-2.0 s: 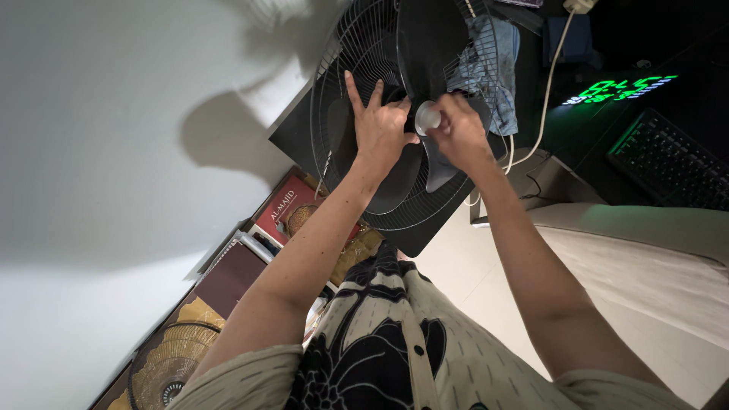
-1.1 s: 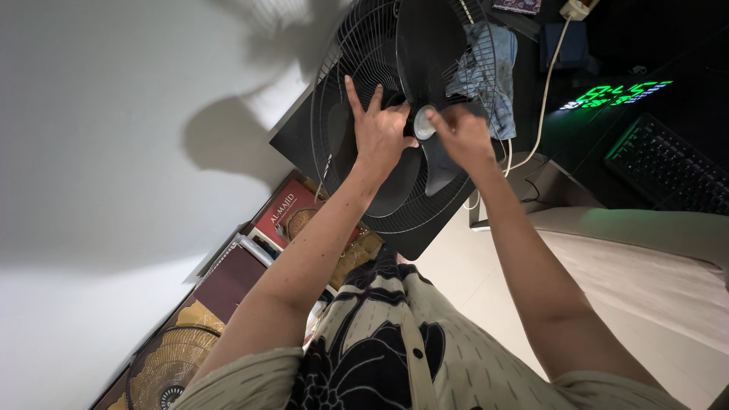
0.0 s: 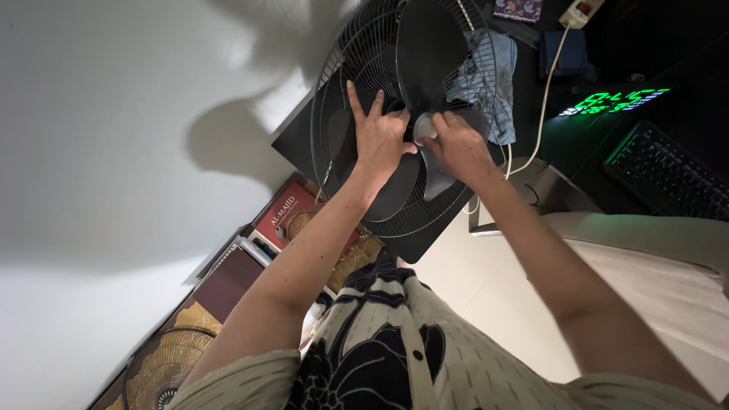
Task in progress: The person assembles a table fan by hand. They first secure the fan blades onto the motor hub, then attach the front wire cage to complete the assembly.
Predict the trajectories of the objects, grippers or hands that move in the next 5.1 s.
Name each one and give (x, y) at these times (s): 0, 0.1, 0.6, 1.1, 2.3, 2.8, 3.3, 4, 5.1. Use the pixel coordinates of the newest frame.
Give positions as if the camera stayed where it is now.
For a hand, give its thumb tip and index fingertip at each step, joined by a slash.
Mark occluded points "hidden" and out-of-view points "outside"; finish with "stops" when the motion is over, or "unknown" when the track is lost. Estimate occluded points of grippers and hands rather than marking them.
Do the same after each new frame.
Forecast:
left hand: (412, 149)/(411, 106) (413, 150)/(409, 110) (414, 145)/(409, 105) (414, 145)/(411, 107) (414, 151)/(412, 121) (424, 149)/(407, 109) (415, 151)/(402, 123) (413, 154)/(402, 117) (391, 143)/(391, 76)
right hand: (422, 141)/(435, 122) (424, 144)/(431, 123) (422, 110)/(437, 133) (426, 116)/(440, 125) (422, 134)/(439, 126) (419, 106)/(441, 125) (428, 115)/(438, 127) (417, 126)/(434, 128) (416, 115)/(432, 129)

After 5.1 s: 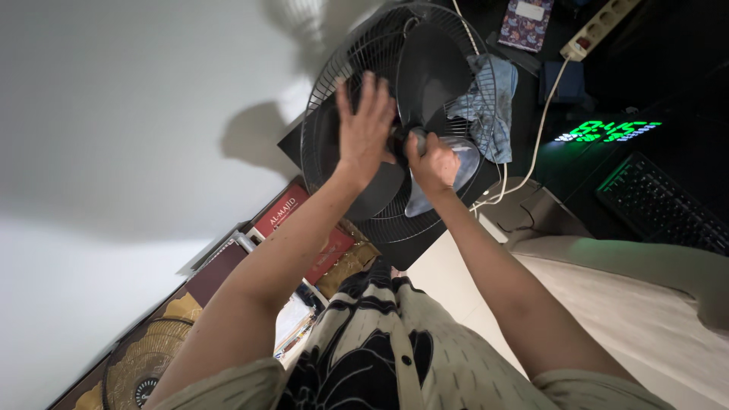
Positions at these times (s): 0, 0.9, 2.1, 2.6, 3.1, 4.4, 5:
round silver blade cap: (417, 141) (457, 138) stops
black three-blade fan propeller: (407, 137) (444, 136) stops
black table fan body with rear cage: (395, 121) (409, 116) (419, 121) (420, 114) (419, 120) (440, 130) (440, 130)
left hand: (386, 161)/(389, 98) (352, 138)/(333, 108) (370, 134)/(348, 109) (379, 133)/(356, 105) (362, 139)/(355, 135) (373, 146)/(357, 136) (368, 190)/(339, 167)
right hand: (411, 136)/(426, 149) (359, 213)/(361, 178) (447, 177)/(444, 166) (443, 177)/(441, 166) (429, 180)/(446, 162) (449, 190)/(447, 174) (454, 186)/(450, 171)

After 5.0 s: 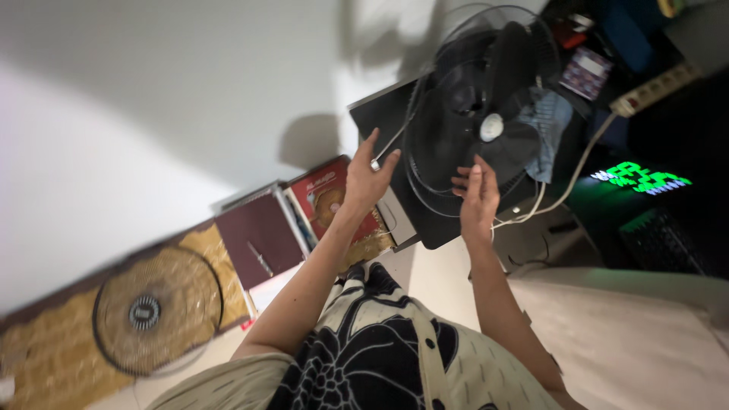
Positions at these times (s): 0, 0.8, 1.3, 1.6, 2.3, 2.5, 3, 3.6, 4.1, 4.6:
front wire cage with logo badge: (146, 312) (146, 312) (146, 312) (146, 312) (146, 312) (146, 312) (172, 305) (192, 297) (181, 303) (171, 307)
left hand: (397, 153)/(375, 128) (296, 230)/(275, 215) (234, 287)/(214, 278) (201, 313)/(182, 306) (125, 367)/(107, 363) (127, 368)/(114, 366) (131, 341)/(117, 345) (148, 307)/(138, 317) (152, 310)/(147, 325) (138, 326)/(137, 343)
right hand: (477, 168)/(475, 157) (382, 192)/(379, 180) (306, 226)/(306, 215) (271, 245)/(274, 235) (209, 281)/(217, 275) (213, 271)/(222, 265) (248, 266)/(266, 269) (252, 265)/(275, 276) (232, 264)/(257, 270) (223, 256)/(249, 255)

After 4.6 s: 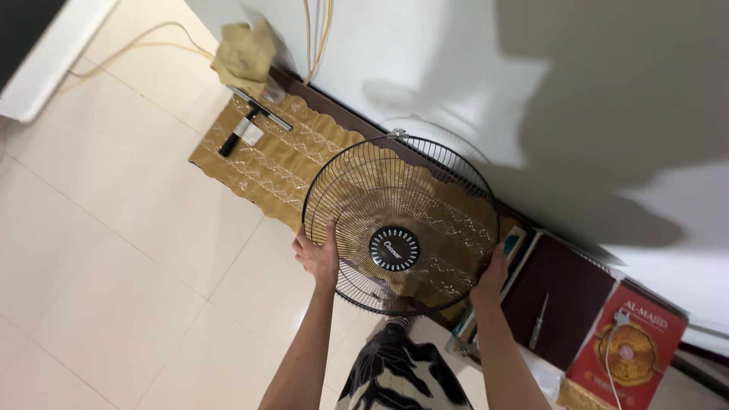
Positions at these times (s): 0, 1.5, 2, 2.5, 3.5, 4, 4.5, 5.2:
front wire cage with logo badge: (395, 244) (621, 326) outside outside outside outside outside (711, 276)
left hand: (334, 222)/(302, 227) (503, 226)/(497, 253) outside outside outside outside outside outside
right hand: (501, 244)/(502, 252) outside/(717, 401) outside outside outside outside outside outside

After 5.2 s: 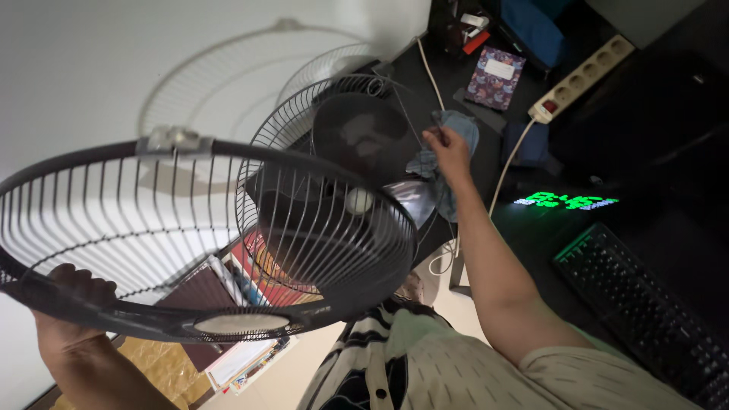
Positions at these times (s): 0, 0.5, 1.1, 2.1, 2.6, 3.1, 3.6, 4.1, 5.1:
black table fan body with rear cage: (339, 178) (336, 185) (321, 188) stops
front wire cage with logo badge: (228, 294) (246, 281) (241, 192) (321, 202) (362, 198) (378, 204) (367, 202) (360, 206) (355, 203)
left hand: (46, 280)/(69, 302) (72, 263)/(88, 284) (70, 306)/(128, 289) (108, 316)/(152, 268) (239, 279)/(243, 263) (257, 286)/(251, 271) (256, 291)/(256, 277) (254, 296)/(260, 287) (281, 303)/(276, 289)
right hand: (426, 135)/(428, 135) (428, 132)/(425, 137) (422, 126)/(386, 129) (433, 96)/(439, 136) (451, 90)/(458, 124) (457, 99)/(440, 100) (437, 93)/(429, 99) (427, 98)/(430, 109) (413, 102)/(399, 110)

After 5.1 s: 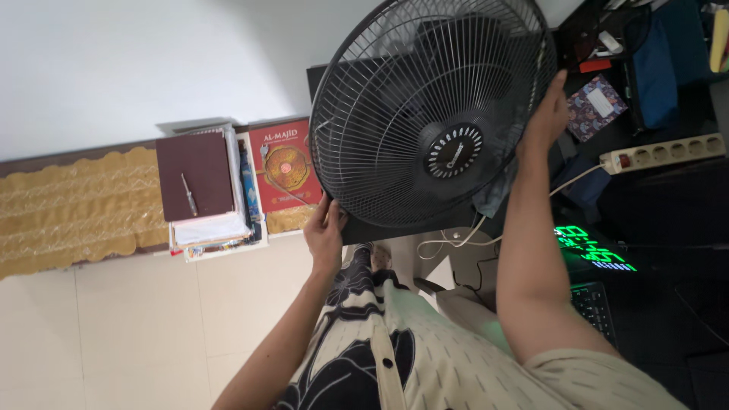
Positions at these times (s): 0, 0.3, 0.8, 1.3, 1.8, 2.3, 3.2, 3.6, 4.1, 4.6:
black three-blade fan propeller: (439, 120) (439, 120) (439, 120) (439, 120) (439, 120) (439, 120) (407, 127) (392, 119) (395, 120) (397, 122)
black table fan body with rear cage: (433, 113) (433, 113) (433, 113) (433, 113) (433, 113) (423, 121) (399, 122) (382, 124) (386, 128) (392, 126)
front wire cage with logo badge: (452, 146) (450, 141) (453, 140) (453, 146) (448, 154) (444, 157) (426, 135) (413, 115) (425, 104) (431, 106)
left hand: (334, 205)/(329, 191) (338, 208)/(328, 196) (337, 204)/(330, 191) (337, 206)/(335, 202) (336, 212)/(329, 195) (326, 184)/(304, 161) (312, 134)/(291, 136) (302, 119)/(271, 122) (293, 117)/(270, 94) (270, 122)/(268, 97)
right hand: (565, 76)/(536, 80) (554, 57)/(542, 95) (558, 50)/(535, 69) (552, 50)/(539, 72) (542, 50)/(537, 60) (536, 50)/(535, 57) (524, 83)/(501, 103) (504, 83)/(503, 111) (504, 81)/(474, 92) (510, 93)/(496, 97)

